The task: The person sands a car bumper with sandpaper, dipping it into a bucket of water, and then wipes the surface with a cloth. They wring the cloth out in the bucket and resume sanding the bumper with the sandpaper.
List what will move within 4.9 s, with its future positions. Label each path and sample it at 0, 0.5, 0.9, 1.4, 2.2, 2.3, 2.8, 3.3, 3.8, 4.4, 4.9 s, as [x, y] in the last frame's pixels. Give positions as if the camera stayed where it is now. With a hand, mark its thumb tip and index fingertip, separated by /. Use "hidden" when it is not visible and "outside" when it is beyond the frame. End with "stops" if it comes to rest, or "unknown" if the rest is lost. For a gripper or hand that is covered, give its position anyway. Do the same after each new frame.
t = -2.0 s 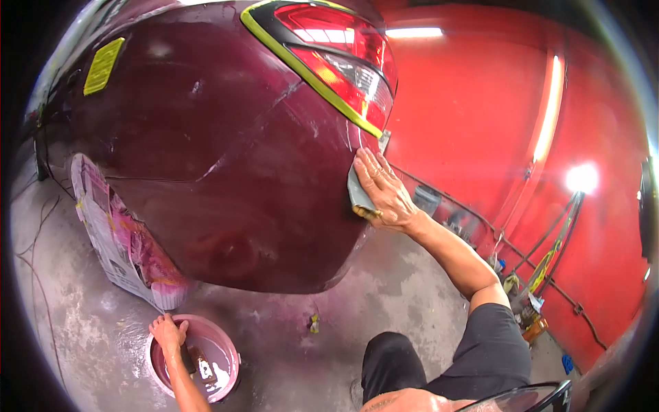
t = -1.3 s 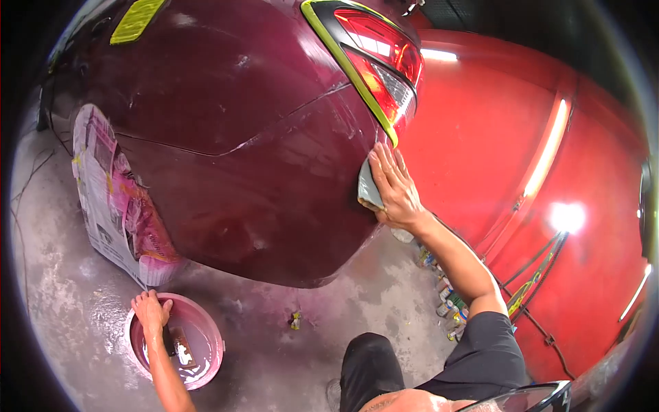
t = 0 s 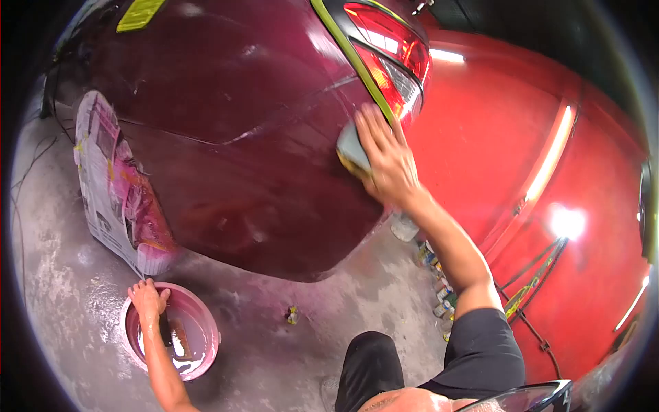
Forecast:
gray sandpaper with yellow backing: [353, 150] [346, 131] [339, 131] [334, 120] [375, 165] [374, 171] [376, 220] [382, 266] [432, 213] [398, 208] [399, 191]
right hand: [351, 157]/[360, 111] [354, 134]/[354, 91] [346, 140]/[345, 95] [339, 128]/[345, 82] [364, 169]/[384, 130] [363, 176]/[385, 139] [370, 214]/[387, 179] [377, 266]/[388, 242] [424, 224]/[426, 201] [379, 223]/[381, 201] [375, 196]/[383, 171]

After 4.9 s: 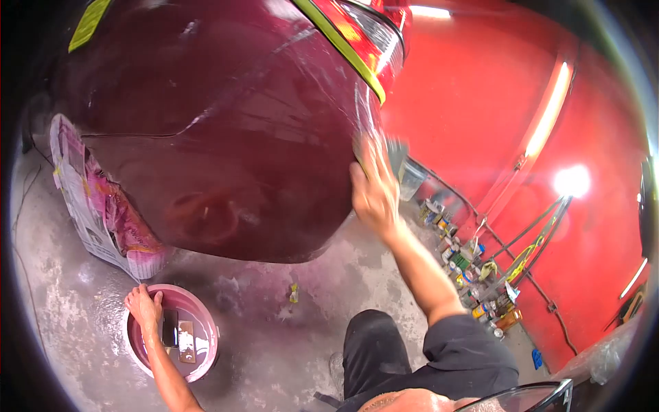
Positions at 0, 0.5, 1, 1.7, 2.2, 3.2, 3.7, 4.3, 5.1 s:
pink plastic bucket: [171, 334] [171, 334] [171, 334] [171, 334] [171, 334] [171, 334] [203, 337] [208, 330] [212, 328]
gray sandpaper with yellow backing: [383, 157] [386, 162] [386, 119] [347, 57] [364, 96] [382, 136] [393, 185] [211, 350] [357, 160]
right hand: [355, 165]/[361, 135] [357, 169]/[363, 139] [353, 118]/[366, 87] [305, 80]/[305, 45] [318, 108]/[325, 74] [348, 142]/[349, 110] [368, 193]/[365, 168] [220, 354]/[220, 351] [336, 186]/[317, 169]

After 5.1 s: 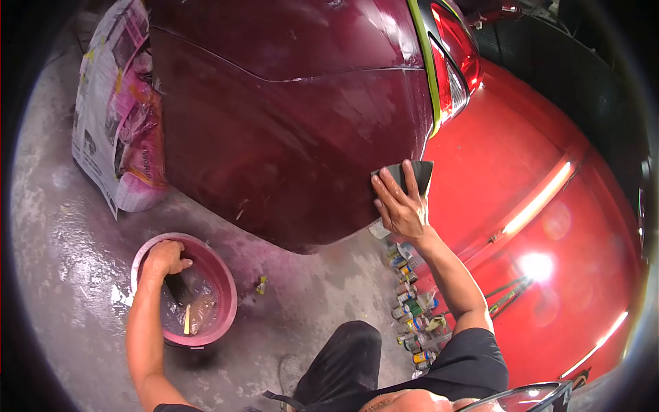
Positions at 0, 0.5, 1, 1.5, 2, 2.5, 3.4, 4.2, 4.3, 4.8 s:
gray sandpaper with yellow backing: [406, 179] [390, 144] [315, 80] [357, 127] [390, 157] [227, 286] [216, 307] stops
left hand: [188, 262]/[179, 250] [198, 254]/[192, 241] [232, 244]/[225, 223] [211, 256]/[206, 235] [179, 261]/[170, 252] [183, 279]/[176, 275] [187, 284]/[181, 276] [182, 302]/[178, 298] [182, 297]/[180, 291] [171, 282]/[167, 276]
right hand: [377, 194]/[372, 173] [360, 164]/[351, 139] [292, 121]/[280, 94] [323, 151]/[314, 127] [358, 176]/[353, 150] [227, 321]/[208, 306] [213, 333]/[200, 321] stops

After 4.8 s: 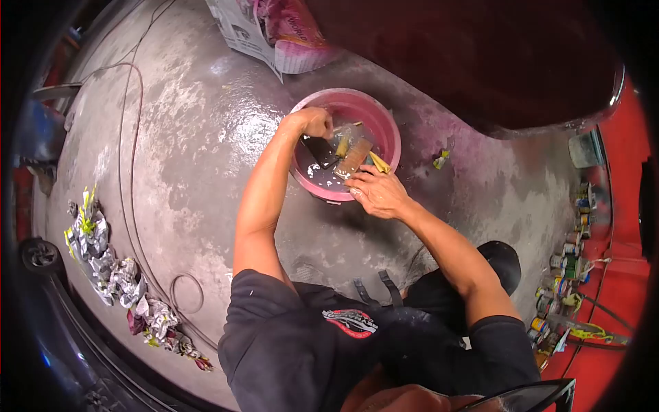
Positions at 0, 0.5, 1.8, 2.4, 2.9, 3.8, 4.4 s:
gray sandpaper with yellow backing: [373, 165] [328, 156] stops
dark sandpaper sheet with yellow backing: [320, 148] [326, 133] [386, 130] [390, 117] [398, 93] [397, 119] [336, 175]
left hand: [329, 136]/[327, 130] [331, 132]/[329, 118] [386, 118]/[381, 116] [380, 101]/[377, 105] [371, 90]/[375, 82] [383, 113]/[387, 91] [336, 100]/[326, 86]
right hand: [355, 189]/[350, 180] [362, 158]/[354, 157] [400, 112]/[407, 99] [381, 126]/[403, 104] [390, 107]/[416, 89] [383, 121]/[385, 110] [344, 176]/[344, 161]

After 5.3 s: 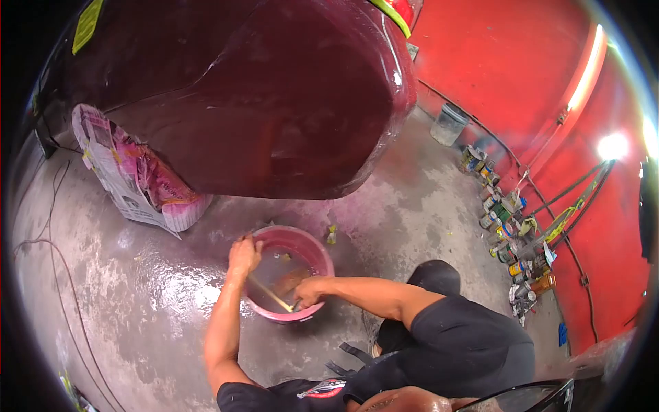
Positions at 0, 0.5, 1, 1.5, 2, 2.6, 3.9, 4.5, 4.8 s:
pink plastic bucket: [285, 273] [335, 273] [342, 271] [346, 270] [349, 266] [341, 273] stops
dark sandpaper sheet with yellow backing: [298, 302] [361, 291] [366, 281] [352, 258] [352, 245] [373, 221] [386, 54] [395, 89] [404, 92]
left hand: [257, 239]/[247, 230] [305, 244]/[300, 243] [326, 240]/[314, 228] [324, 233]/[308, 232] [310, 275]/[286, 270] [303, 272]/[291, 274] stops
right hand: [302, 307]/[297, 299] [362, 296]/[355, 289] [369, 283]/[363, 276] [357, 263]/[344, 254] [361, 257]/[351, 244] [375, 230]/[369, 221] [398, 66]/[391, 44] [403, 87]/[396, 70] [408, 97]/[405, 77]

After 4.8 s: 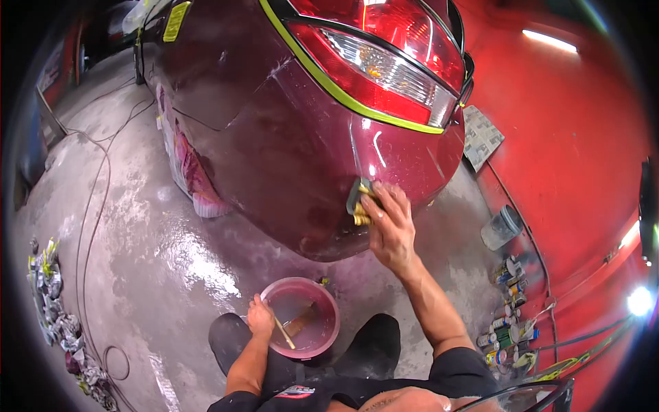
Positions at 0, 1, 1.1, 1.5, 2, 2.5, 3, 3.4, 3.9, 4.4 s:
dark sandpaper sheet with yellow backing: [361, 202] [366, 195] [354, 239] [311, 314] [315, 307] hidden hidden hidden hidden hidden
pink cloth: hidden hidden hidden hidden hidden [300, 309] [310, 305] [292, 307] [315, 324] [315, 315]
left hand: [265, 298]/[257, 293] [267, 298]/[257, 289] [277, 302]/[271, 297] [300, 337]/[295, 334] [303, 330]/[299, 331] [289, 294]/[292, 291] [294, 303]/[306, 305] [299, 310]/[302, 310] [310, 330]/[309, 330] [313, 316]/[316, 304]
right hand: [370, 207]/[361, 188] [370, 209]/[368, 189] [354, 253]/[353, 234] [310, 318]/[316, 314] [311, 308]/[317, 296] [304, 314]/[298, 301] [319, 304]/[311, 288] [323, 321]/[312, 293] [310, 322]/[309, 298] [308, 324]/[299, 313]

